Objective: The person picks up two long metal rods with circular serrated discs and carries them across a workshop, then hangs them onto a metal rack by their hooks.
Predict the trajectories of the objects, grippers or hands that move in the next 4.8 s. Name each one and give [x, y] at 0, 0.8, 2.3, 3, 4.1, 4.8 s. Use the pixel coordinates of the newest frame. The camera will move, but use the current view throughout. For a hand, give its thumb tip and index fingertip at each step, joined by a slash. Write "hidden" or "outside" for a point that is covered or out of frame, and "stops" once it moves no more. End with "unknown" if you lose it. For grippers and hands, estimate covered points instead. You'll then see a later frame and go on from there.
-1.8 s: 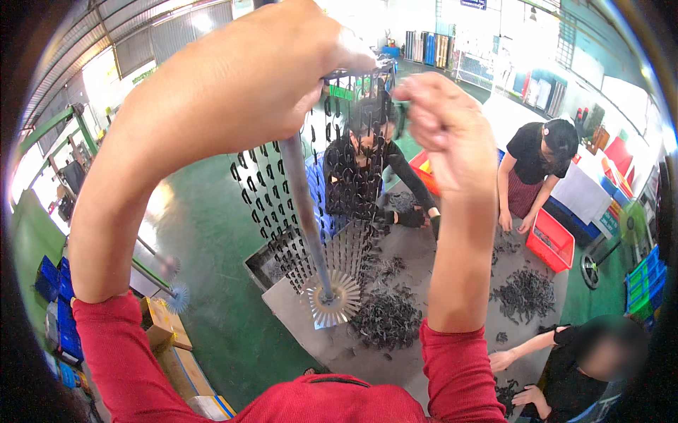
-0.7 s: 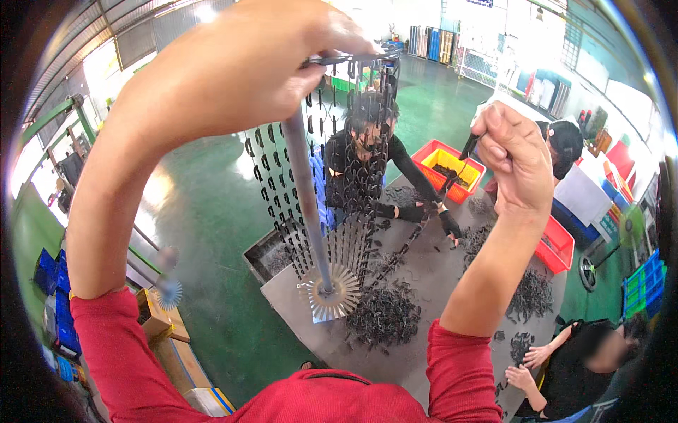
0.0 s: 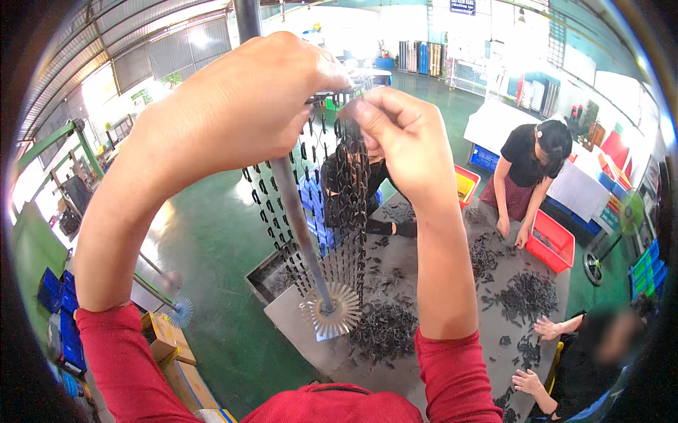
metal rod with serrated discs: [293, 211] [295, 205] [283, 219] [275, 210] stops
chain of black clips: [360, 211] [410, 284] hidden hidden hidden hidden
chain of black clips: hidden hidden [357, 211] [415, 241] hidden hidden
left hand: [288, 102]/[327, 79] [293, 107]/[349, 81] [304, 104]/[351, 77] [272, 110]/[313, 89] [298, 103]/[343, 84] [267, 109]/[316, 75]
right hand: [354, 107]/[348, 118] [422, 138]/[426, 136] [361, 99]/[357, 109] [448, 144]/[442, 156] [375, 100]/[377, 111] [383, 131]/[395, 109]

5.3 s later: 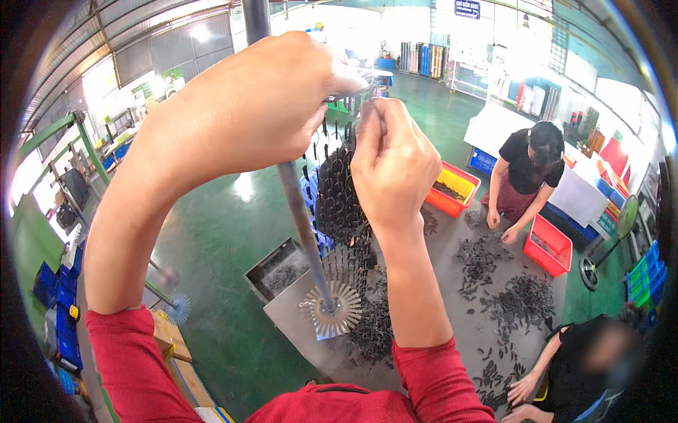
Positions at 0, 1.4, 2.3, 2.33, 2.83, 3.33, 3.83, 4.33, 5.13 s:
metal rod with serrated discs: [297, 211] [300, 214] [303, 213] [303, 214] [309, 220] [304, 212] [302, 213] [296, 203] [301, 205]
chain of black clips: hidden hidden hidden hidden hidden hidden [371, 211] [423, 210] hidden
left hand: [306, 105]/[345, 84] [307, 108]/[352, 66] [311, 99]/[347, 77] [313, 99]/[351, 77] [329, 104]/[373, 84] [299, 108]/[352, 84] [311, 111]/[353, 82] [280, 98]/[327, 78] [314, 100]/[348, 78]
right hand: [372, 111]/[374, 112] [407, 140]/[412, 130] [371, 110]/[375, 118] [372, 111]/[375, 118] [390, 110]/[393, 122] [443, 165]/[450, 164] [374, 104]/[375, 102] [442, 126]/[441, 121] [368, 105]/[380, 104]

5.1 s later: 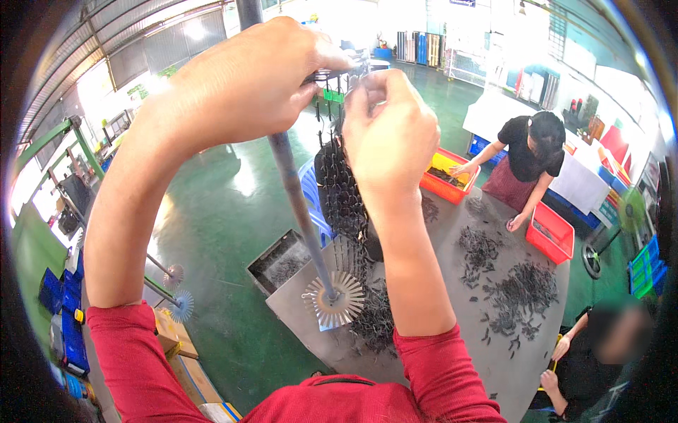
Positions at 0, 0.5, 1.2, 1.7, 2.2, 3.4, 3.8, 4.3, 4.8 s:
chain of black clips: hidden hidden hidden hidden hidden [352, 186] [384, 196] hidden hidden
chain of black clips: hidden hidden hidden hidden hidden hidden hidden [363, 193] [382, 200]
left hand: [303, 86]/[337, 63] [301, 84]/[340, 62] [290, 105]/[328, 58] [289, 88]/[328, 65] [287, 105]/[330, 61] [296, 94]/[326, 54] [278, 87]/[317, 62] [305, 91]/[345, 51] [312, 86]/[363, 67]
right hand: [359, 89]/[371, 87] [365, 87]/[367, 93] [392, 117]/[400, 105] [375, 79]/[364, 91] [415, 106]/[416, 101] [355, 88]/[351, 94] [408, 73]/[392, 83] [368, 88]/[365, 89] [413, 88]/[397, 97]

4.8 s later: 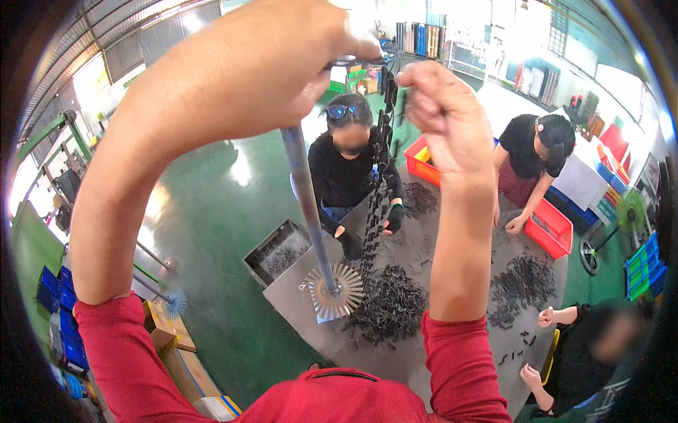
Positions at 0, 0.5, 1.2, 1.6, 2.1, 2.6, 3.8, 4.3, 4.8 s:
metal rod with serrated discs: [303, 185] [291, 176] [306, 182] [291, 178] [288, 181] [300, 179] [279, 202] [315, 227] [225, 234]
chain of black clips: hidden hidden [386, 182] [439, 219] hidden hidden hidden hidden hidden
chain of black clips: hidden hidden hidden hidden [365, 173] [439, 197] hidden hidden hidden
left hand: [314, 66]/[370, 48] [297, 71]/[346, 33] [303, 75]/[353, 55] [269, 65]/[318, 43] [300, 78]/[330, 45] [311, 65]/[354, 43] [351, 99]/[353, 78] unknown
right hand: [422, 72]/[405, 82] [408, 100]/[414, 98] [424, 74]/[412, 74] [456, 123]/[458, 128] [362, 64]/[355, 75] [479, 105]/[470, 105] [487, 90]/[478, 80] [320, 183]/[334, 143] [196, 135]/[207, 152]

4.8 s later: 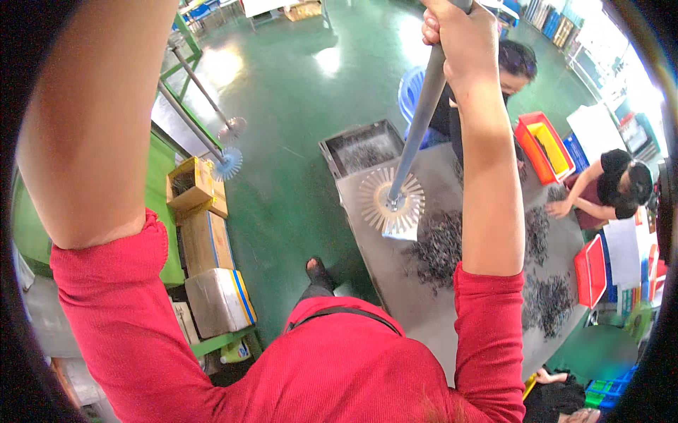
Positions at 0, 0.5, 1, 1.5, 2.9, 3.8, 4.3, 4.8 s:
metal rod with serrated discs: [426, 106] [248, 68] [281, 28] [305, 7] [295, 6] outside [288, 6] [279, 13]
metal rod with serrated discs: [196, 82] [196, 82] [196, 82] [196, 82] [196, 82] [196, 82] [196, 82] [211, 30]
left hand: outside outside outside outside outside outside [272, 8]/[280, 8] [280, 9]/[286, 11]
right hand: outside/[421, 3] [240, 7]/[246, 13] [273, 17]/[275, 20] [295, 4]/[297, 5] [294, 2]/[293, 3] [296, 31]/[296, 36] outside [186, 17]/[177, 22]

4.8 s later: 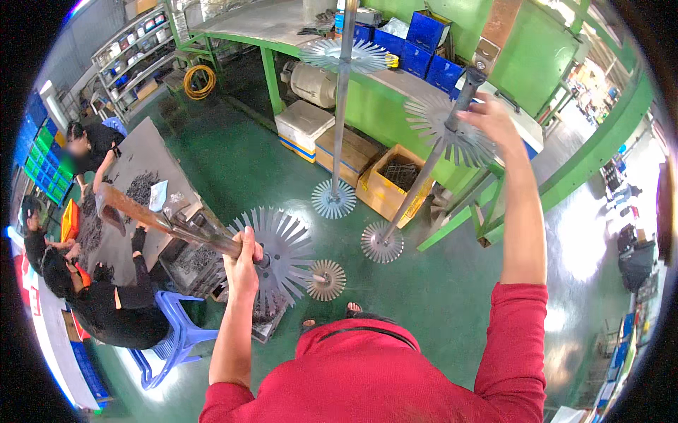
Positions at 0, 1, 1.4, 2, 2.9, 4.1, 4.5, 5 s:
metal rod with serrated discs: [286, 266] [276, 411] outside outside outside outside outside outside
metal rod with serrated discs: [422, 178] [363, 236] [306, 275] [296, 305] [280, 328] [292, 342] [288, 347] [294, 352]
metal rod with bluish serrated discs: [340, 122] [340, 122] [340, 122] [340, 122] [340, 122] [332, 122] [333, 124] [438, 187]
left hand: [247, 228]/[252, 250] [248, 386]/[252, 378] outside/[269, 420] outside outside/[235, 419] outside outside [264, 422]/[230, 416]
right hand: [463, 116]/[474, 111] [322, 278]/[320, 260] [284, 367]/[270, 365] [266, 399]/[250, 400] [262, 401]/[242, 402] outside outside [457, 43]/[453, 43]

